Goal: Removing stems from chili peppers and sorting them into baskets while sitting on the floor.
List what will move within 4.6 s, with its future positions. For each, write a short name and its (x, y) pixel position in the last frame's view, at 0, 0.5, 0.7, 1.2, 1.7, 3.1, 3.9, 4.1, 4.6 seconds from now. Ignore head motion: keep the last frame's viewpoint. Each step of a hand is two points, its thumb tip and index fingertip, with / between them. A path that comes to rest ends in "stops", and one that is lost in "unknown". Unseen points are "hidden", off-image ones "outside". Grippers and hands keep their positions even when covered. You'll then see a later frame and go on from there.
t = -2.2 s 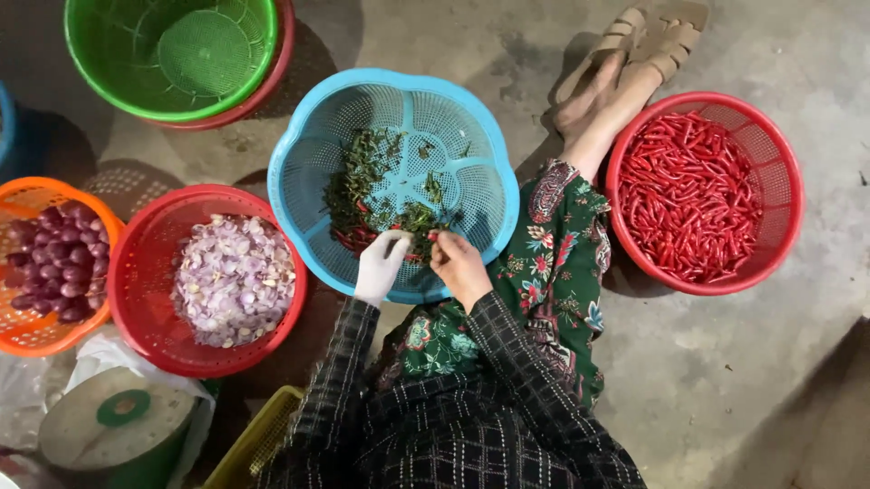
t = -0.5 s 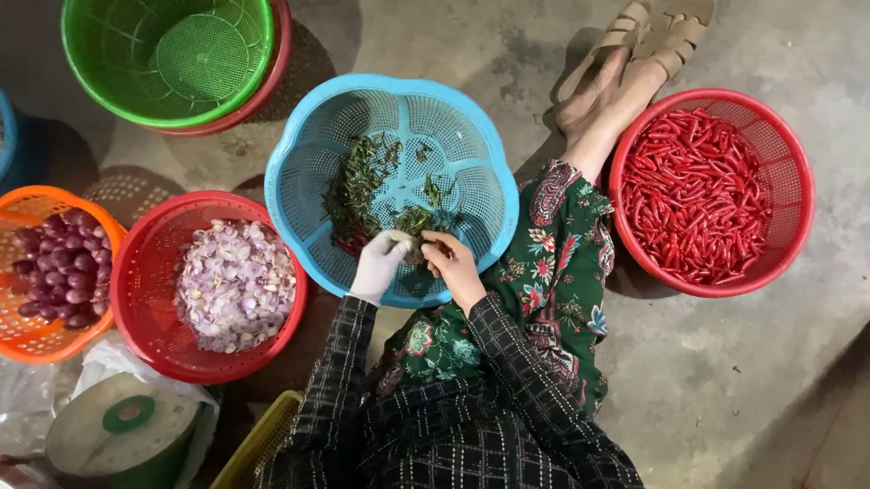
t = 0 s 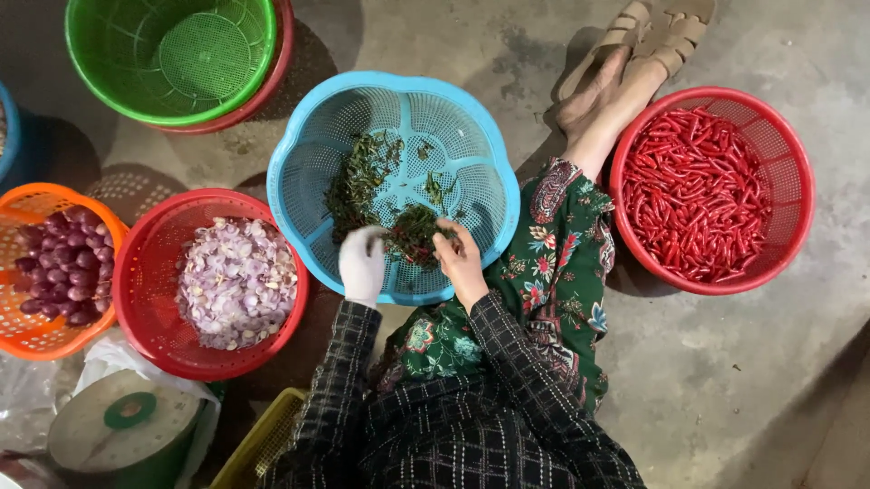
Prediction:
handful of red chili peppers: (453, 244) (445, 248) (441, 251) (449, 254) hidden (448, 262) (448, 251) (447, 253) hidden
left hand: (378, 240)/(385, 231) (416, 250)/(415, 242) (419, 258)/(420, 249) (343, 208)/(341, 190) (392, 239)/(386, 237) (411, 240)/(410, 243) (410, 256)/(416, 249) (400, 240)/(404, 244) (422, 263)/(418, 264)
right hand: (438, 236)/(435, 227) (430, 241)/(427, 237) (422, 245)/(423, 245) (445, 235)/(441, 241) (429, 247)/(423, 244) (440, 232)/(438, 243) (424, 246)/(426, 242) (423, 246)/(426, 244) (425, 244)/(425, 253)

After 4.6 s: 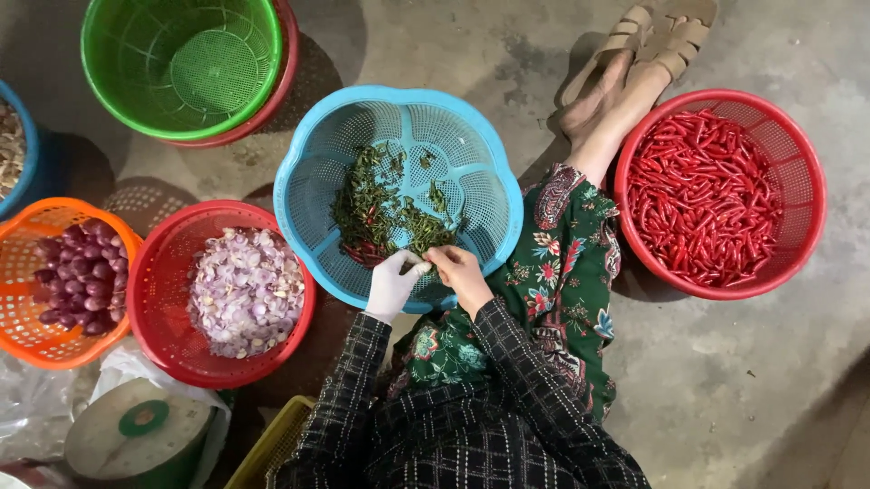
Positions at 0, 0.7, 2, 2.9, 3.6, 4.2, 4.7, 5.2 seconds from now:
left hand: (427, 268)/(423, 269) (376, 214)/(366, 209) (407, 239)/(402, 232) (428, 247)/(425, 244) (413, 254)/(417, 256) (402, 256)/(403, 253) (418, 268)/(425, 257) (435, 263)/(435, 254)

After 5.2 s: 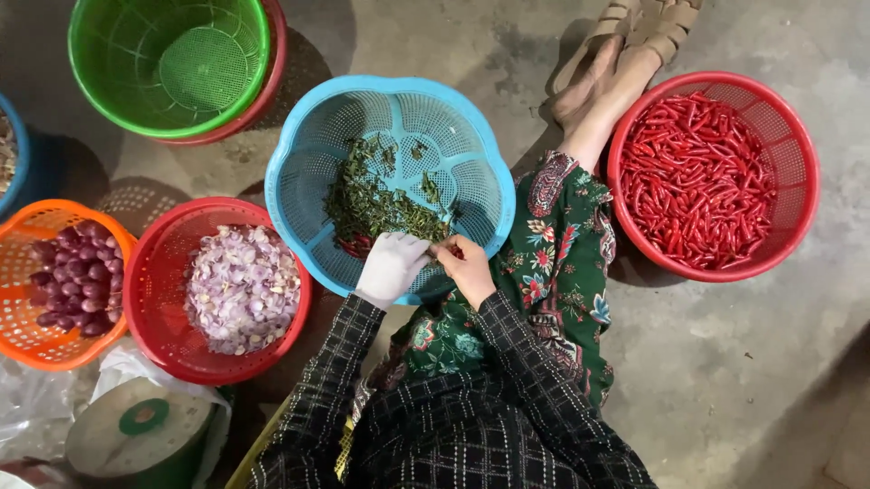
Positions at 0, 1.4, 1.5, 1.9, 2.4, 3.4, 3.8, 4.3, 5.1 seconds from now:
handful of red chili peppers: (455, 251) (456, 251) (456, 251) (455, 270) hidden hidden hidden hidden hidden
left hand: (427, 258)/(427, 250) (418, 247)/(415, 249) (418, 247)/(415, 250) (412, 246)/(410, 248) (395, 251)/(396, 249) (421, 271)/(419, 266) (425, 271)/(425, 273) (417, 273)/(420, 269) (419, 273)/(426, 276)
right hand: (436, 249)/(437, 251) (432, 247)/(437, 250) (433, 247)/(439, 251) (444, 241)/(447, 250) (679, 220)/(640, 189) (427, 250)/(428, 249) (426, 252)/(428, 261) stops

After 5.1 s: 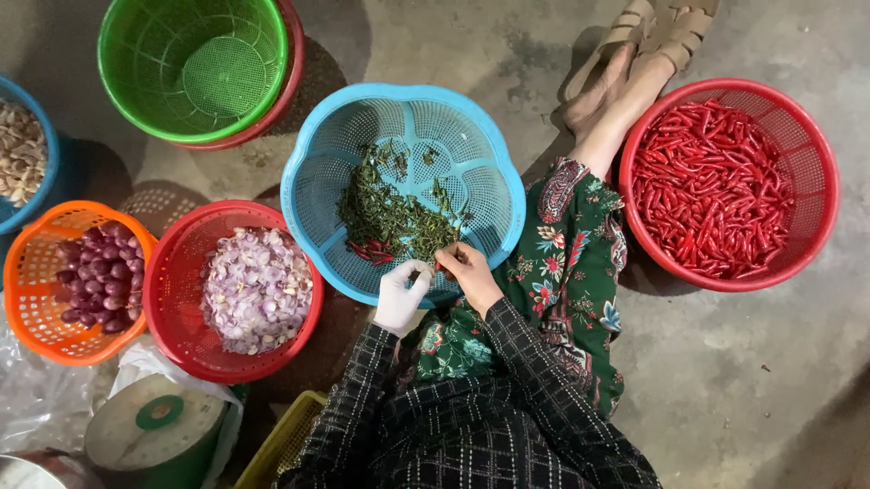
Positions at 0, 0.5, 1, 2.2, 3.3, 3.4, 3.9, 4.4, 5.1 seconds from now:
left hand: (429, 274)/(436, 277) (430, 271)/(432, 268) (428, 266)/(429, 256) (412, 264)/(414, 266) (381, 246)/(381, 237) (397, 243)/(393, 237) (428, 262)/(427, 250) (421, 257)/(422, 249) (405, 250)/(411, 245)
right hand: (439, 252)/(441, 263) (437, 254)/(440, 259) (434, 259)/(435, 257) (432, 271)/(431, 269) (443, 254)/(430, 254) (440, 256)/(432, 252) (433, 255)/(433, 250) (434, 257)/(434, 250) (443, 247)/(445, 256)

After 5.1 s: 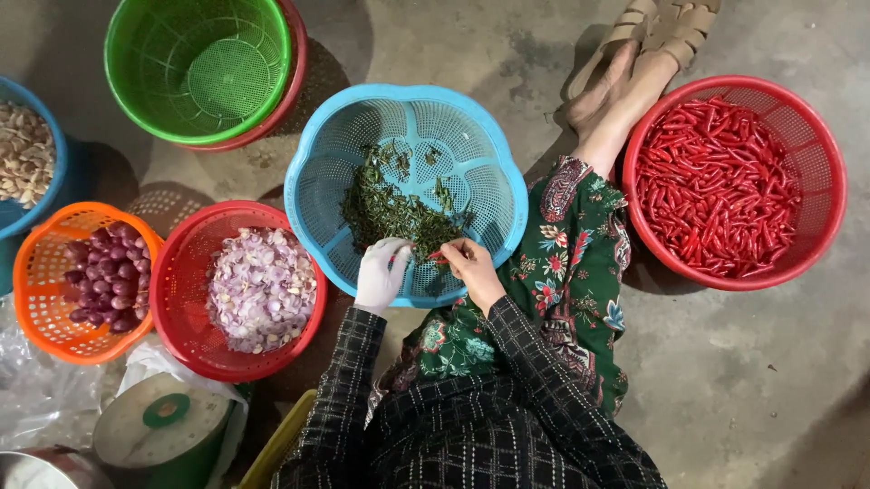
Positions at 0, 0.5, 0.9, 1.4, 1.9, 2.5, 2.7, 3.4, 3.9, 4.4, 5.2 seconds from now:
left hand: (407, 249)/(412, 244) (375, 255)/(374, 245) (432, 265)/(425, 256) (424, 261)/(421, 257) (415, 255)/(413, 247) (422, 248)/(419, 244) (416, 250)/(414, 249) (424, 291)/(434, 282) (398, 257)/(395, 241) (396, 236)/(398, 235) (417, 246)/(416, 253)
right hand: (444, 246)/(446, 255) (444, 247)/(436, 250) (434, 254)/(433, 250) (434, 251)/(433, 255) (431, 277)/(437, 275) (438, 239)/(430, 237) (435, 240)/(427, 237) (455, 234)/(446, 234) (450, 243)/(440, 240) (443, 248)/(435, 244) (434, 254)/(438, 245)

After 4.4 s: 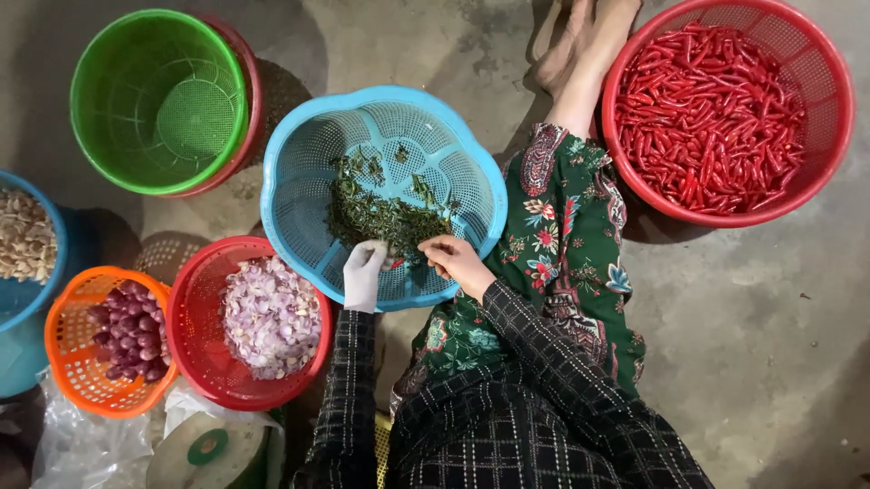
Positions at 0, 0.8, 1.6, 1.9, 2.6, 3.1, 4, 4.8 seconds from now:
small bunch of red chili peppers: hidden (437, 250) (447, 261) (459, 260) (440, 255) (438, 261) stops
left hand: (382, 247)/(384, 245) (403, 252)/(403, 260) (421, 251)/(416, 232) (416, 266)/(421, 258) (406, 261)/(398, 248) (411, 269)/(408, 261) (420, 276)/(419, 255) (406, 267)/(406, 268)
right hand: (429, 250)/(421, 247) (420, 257)/(426, 247) (437, 241)/(431, 244) (444, 236)/(442, 238) (423, 257)/(421, 250) (419, 265)/(419, 265) stops

